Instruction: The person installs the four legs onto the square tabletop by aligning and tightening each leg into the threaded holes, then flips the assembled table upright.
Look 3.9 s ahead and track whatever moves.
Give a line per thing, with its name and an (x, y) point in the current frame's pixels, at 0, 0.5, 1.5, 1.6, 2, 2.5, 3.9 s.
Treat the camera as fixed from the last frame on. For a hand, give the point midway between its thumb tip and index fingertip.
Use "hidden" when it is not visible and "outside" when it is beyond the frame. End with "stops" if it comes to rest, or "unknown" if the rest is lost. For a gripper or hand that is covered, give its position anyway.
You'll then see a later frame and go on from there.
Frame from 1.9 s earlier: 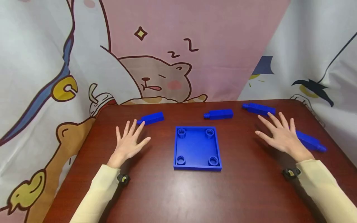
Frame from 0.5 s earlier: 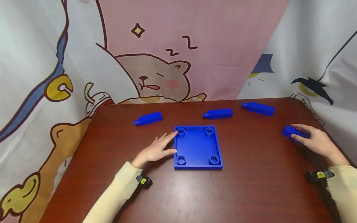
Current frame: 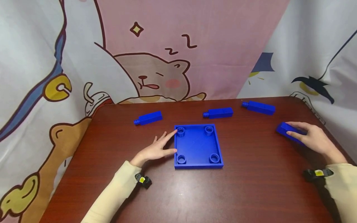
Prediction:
blue square table leg: (292, 133) (268, 127) (227, 132) (225, 134) (218, 144) (218, 150) (221, 151)
right hand: (292, 127) (268, 122) (231, 128) (229, 129) (224, 137) (225, 145) (226, 144)

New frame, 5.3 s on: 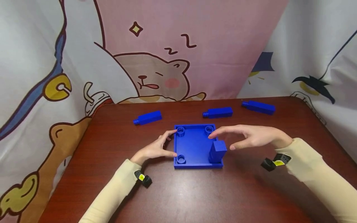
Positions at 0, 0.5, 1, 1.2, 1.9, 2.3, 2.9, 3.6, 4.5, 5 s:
right hand: (224, 142) (222, 145) (224, 146) (224, 144) (224, 146) (224, 146) (222, 145) (223, 148) (224, 145) (230, 131)

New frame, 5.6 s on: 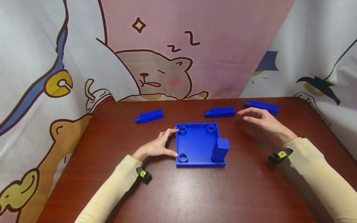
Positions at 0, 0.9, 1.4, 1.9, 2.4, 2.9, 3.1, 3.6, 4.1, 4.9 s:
blue square table leg: (262, 107) (262, 107) (262, 108) (262, 108) (262, 107) (261, 106) (260, 105) (255, 105) (245, 108) (231, 117)
right hand: (246, 116) (272, 104) (279, 103) (279, 106) (278, 107) (279, 105) (278, 104) (273, 104) (264, 106) (249, 112)

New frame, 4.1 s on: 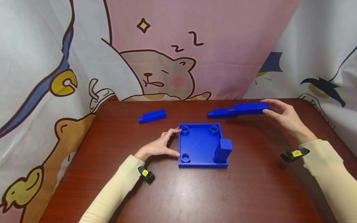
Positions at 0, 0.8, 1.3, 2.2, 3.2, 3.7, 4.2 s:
blue square table leg: (249, 109) (234, 118) (228, 120) (216, 121) stops
right hand: (268, 107) (252, 112) (246, 112) (224, 111) (222, 111) (223, 112) (225, 114)

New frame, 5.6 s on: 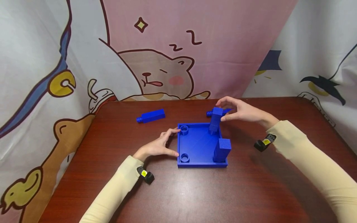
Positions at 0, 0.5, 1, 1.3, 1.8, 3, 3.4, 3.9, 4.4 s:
right hand: (223, 112) (220, 111) (224, 114) (223, 111) (222, 111) (222, 114) (222, 114) (231, 107) (236, 106)

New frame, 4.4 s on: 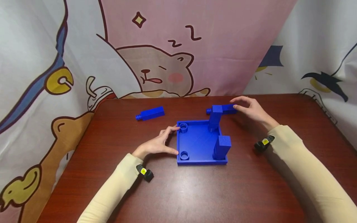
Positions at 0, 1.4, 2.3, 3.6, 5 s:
blue square table leg: (224, 109) (226, 108) (214, 97) (190, 114) (183, 119)
right hand: (236, 103) (240, 105) (231, 93) (202, 104) (187, 109)

